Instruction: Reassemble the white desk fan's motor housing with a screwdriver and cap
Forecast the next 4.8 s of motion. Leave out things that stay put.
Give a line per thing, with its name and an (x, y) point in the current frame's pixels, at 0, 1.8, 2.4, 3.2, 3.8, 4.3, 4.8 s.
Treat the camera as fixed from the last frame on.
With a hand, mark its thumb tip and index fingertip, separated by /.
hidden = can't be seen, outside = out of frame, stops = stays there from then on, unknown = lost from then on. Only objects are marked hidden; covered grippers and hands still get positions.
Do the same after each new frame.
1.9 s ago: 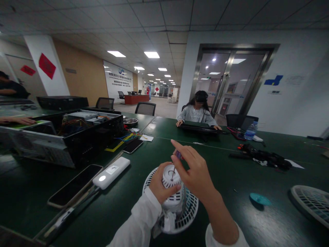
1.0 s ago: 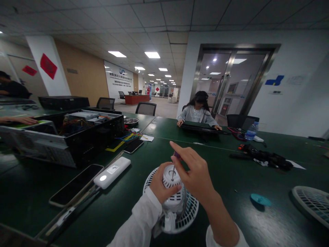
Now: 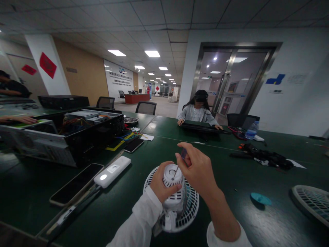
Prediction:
small purple-handled screwdriver: (180, 161) (198, 167) (198, 167) (198, 167) hidden hidden hidden
round teal cap: (261, 198) hidden (249, 198) (205, 199) (170, 171) stops
left hand: (179, 185)/(172, 163) (180, 185)/(173, 164) (180, 185)/(173, 164) (180, 185)/(173, 164) (180, 186)/(163, 155) (180, 186)/(168, 159) (180, 186)/(169, 161)

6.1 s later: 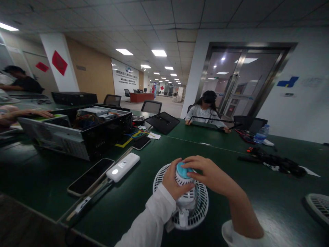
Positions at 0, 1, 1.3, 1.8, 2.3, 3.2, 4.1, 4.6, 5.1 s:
left hand: (192, 185)/(181, 160) (193, 184)/(181, 160) (192, 185)/(181, 160) (191, 184)/(182, 160) (192, 185)/(181, 160) (167, 161)/(166, 156) (191, 183)/(183, 161) stops
right hand: (188, 173)/(179, 169) (190, 172)/(178, 171) (189, 172)/(179, 170) (184, 163)/(183, 162) (188, 170)/(182, 168) (189, 166)/(182, 168) (186, 167)/(184, 168) (191, 169)/(184, 166) (186, 162)/(185, 160)

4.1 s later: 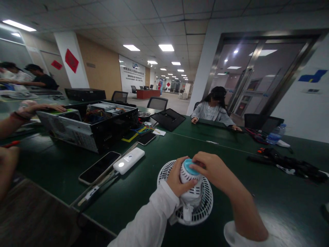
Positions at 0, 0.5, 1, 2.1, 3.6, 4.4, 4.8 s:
right hand: (191, 164)/(189, 165) (196, 166)/(189, 163) (191, 159)/(190, 157) (190, 161)/(188, 160) (191, 162)/(190, 162) (192, 164)/(188, 164) (191, 158)/(191, 160)

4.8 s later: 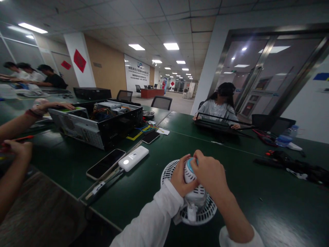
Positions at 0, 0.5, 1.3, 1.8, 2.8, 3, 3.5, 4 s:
round teal cap: (192, 165) (195, 167) (194, 168) (194, 167) (303, 220) (314, 226) outside outside
small white desk fan: (190, 191) (190, 191) (189, 193) (189, 193) (247, 204) (317, 215) outside (320, 200)
left hand: (201, 181)/(190, 157) (201, 183)/(188, 157) (193, 229)/(179, 203) (186, 213)/(180, 199) (229, 192)/(218, 184) (299, 211)/(285, 179) outside (283, 181)/(268, 174)
right hand: (196, 159)/(196, 161) (202, 169)/(191, 164) (200, 168)/(192, 164) (193, 162)/(193, 160) (300, 212)/(284, 199) unknown

